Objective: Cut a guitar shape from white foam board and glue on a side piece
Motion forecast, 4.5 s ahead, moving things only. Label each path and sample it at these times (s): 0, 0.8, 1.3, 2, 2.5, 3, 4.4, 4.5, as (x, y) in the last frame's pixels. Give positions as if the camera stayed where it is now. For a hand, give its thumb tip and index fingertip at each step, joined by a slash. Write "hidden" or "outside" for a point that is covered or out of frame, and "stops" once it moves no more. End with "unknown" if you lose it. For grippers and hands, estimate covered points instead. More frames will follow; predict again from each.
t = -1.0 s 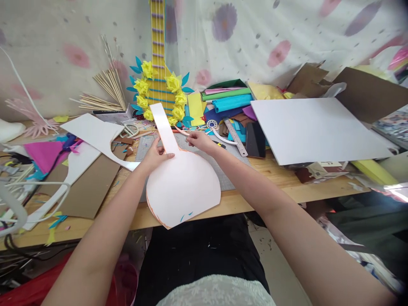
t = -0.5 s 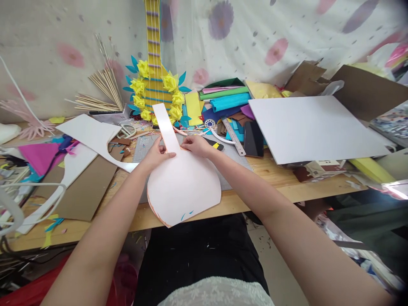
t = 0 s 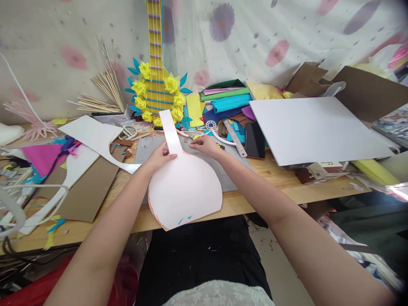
guitar-shaped white foam board: (184, 182) (187, 180) (181, 178) (171, 165) (167, 143) (164, 146) (169, 148) (169, 147)
yellow and black utility knife: (210, 140) (210, 140) (210, 140) (207, 135) (189, 139) (184, 134) (189, 132) (190, 132)
left hand: (181, 156)/(175, 141) (175, 160)/(173, 151) (174, 151)/(172, 151) (164, 128)/(165, 134) (160, 103)/(162, 114) (169, 99)/(167, 116) (178, 103)/(174, 120) (179, 104)/(175, 120)
right hand: (189, 147)/(193, 148) (189, 152)/(190, 153) (185, 150)/(186, 148) (207, 142)/(207, 131) (192, 150)/(179, 137) (183, 142)/(180, 138) (185, 134)/(185, 132) (187, 133)/(187, 131)

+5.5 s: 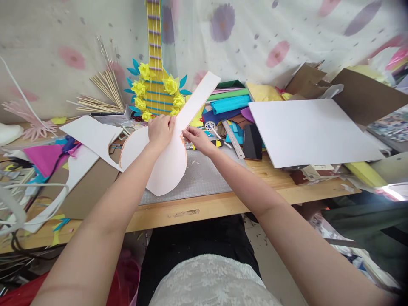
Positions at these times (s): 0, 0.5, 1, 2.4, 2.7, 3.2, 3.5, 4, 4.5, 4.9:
guitar-shaped white foam board: (163, 153) (168, 149) (180, 145) (184, 156) (183, 156) (175, 161) (177, 169) (171, 166) (175, 174) (180, 173)
yellow and black utility knife: (212, 142) (212, 142) (212, 142) (212, 142) (212, 142) (212, 142) (212, 142) (212, 142) (212, 142) (197, 139)
left hand: (175, 117)/(173, 127) (155, 105)/(155, 118) unknown
right hand: (181, 130)/(184, 137) (185, 146)/(186, 143) (202, 136)/(200, 137) (213, 139)/(210, 138) (214, 139)/(211, 139) (213, 140)/(209, 139) (209, 143)/(204, 142) (192, 153)/(187, 144) (192, 150)/(189, 148) (202, 146)/(199, 140)

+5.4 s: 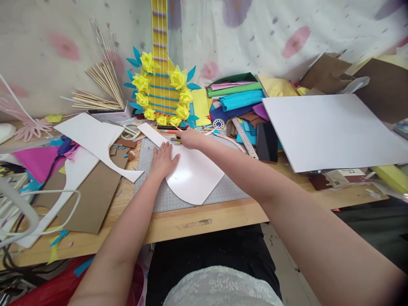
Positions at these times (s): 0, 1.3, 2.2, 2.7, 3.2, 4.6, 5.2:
yellow and black utility knife: (178, 140) (189, 140) (192, 138) (192, 138) (197, 138) (208, 140) (188, 139)
left hand: (177, 154)/(172, 145) (186, 150)/(171, 143) stops
right hand: (183, 140)/(178, 137) (194, 141)/(181, 142) (196, 138)/(184, 138) (198, 138)/(187, 137) (201, 138)/(190, 137) (214, 141)/(201, 139) (193, 140)/(182, 137)

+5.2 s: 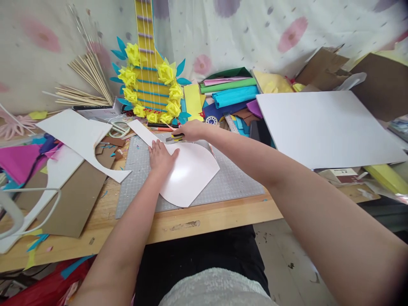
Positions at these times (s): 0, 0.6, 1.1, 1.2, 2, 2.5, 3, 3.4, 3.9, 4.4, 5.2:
guitar-shaped white foam board: (185, 170) (185, 170) (185, 170) (185, 170) (185, 170) (177, 179) (176, 180) (175, 179) (174, 176) stops
yellow and black utility knife: (177, 138) (180, 137) (182, 137) (183, 137) (210, 130) (219, 142) (219, 142) (214, 136) (208, 129) (179, 142) (181, 144)
left hand: (176, 150)/(160, 142) (176, 150)/(161, 142) (176, 150)/(162, 142) (176, 150)/(161, 141) (175, 151)/(162, 141) (170, 159)/(158, 144) (150, 155)/(146, 147) (138, 151)/(134, 145) (183, 164)/(183, 155) stops
right hand: (184, 139)/(173, 135) (185, 137)/(174, 136) (190, 136)/(177, 135) (191, 136)/(179, 135) (212, 136)/(203, 128) (179, 144)/(179, 145) unknown

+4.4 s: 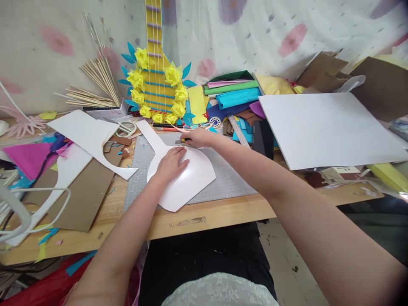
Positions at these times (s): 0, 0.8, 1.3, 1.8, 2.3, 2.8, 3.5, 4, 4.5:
yellow and black utility knife: (185, 140) (186, 143) (188, 142) (190, 143) (192, 144) (197, 145) (210, 142) (211, 139) (225, 152)
left hand: (187, 160)/(188, 152) (187, 160)/(188, 151) (187, 160)/(188, 150) (187, 160)/(188, 150) (187, 160)/(186, 150) (187, 160)/(186, 150) (186, 159)/(184, 147) (170, 154)/(161, 143) (157, 145)/(147, 132)
right hand: (186, 143)/(180, 140) (188, 144)/(178, 145) (189, 144)/(179, 144) (191, 145)/(181, 144) (192, 145)/(182, 144) (196, 146)/(186, 144) (208, 143)/(199, 137) (206, 142)/(203, 129) (181, 141)/(183, 147)

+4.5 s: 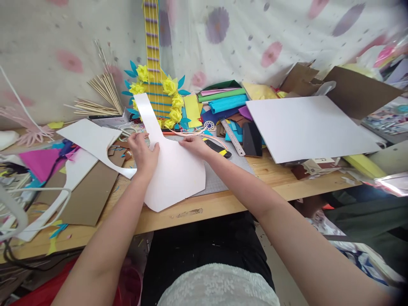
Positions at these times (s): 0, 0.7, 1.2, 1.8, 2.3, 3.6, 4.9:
guitar-shaped white foam board: (172, 167) (169, 168) (175, 167) (175, 169) (181, 181) (179, 191) (179, 162)
yellow and black utility knife: (217, 148) (217, 148) (217, 148) (217, 148) (217, 148) (217, 148) (209, 143)
left hand: (157, 146)/(149, 135) (164, 143)/(159, 143) (159, 132)/(163, 138) (159, 140)/(161, 143) unknown
right hand: (179, 142)/(181, 148) (199, 127)/(201, 130) (195, 145)/(193, 147) (195, 146)/(193, 147) (193, 152)/(189, 153) (184, 154)/(186, 156) (206, 148)/(206, 136)

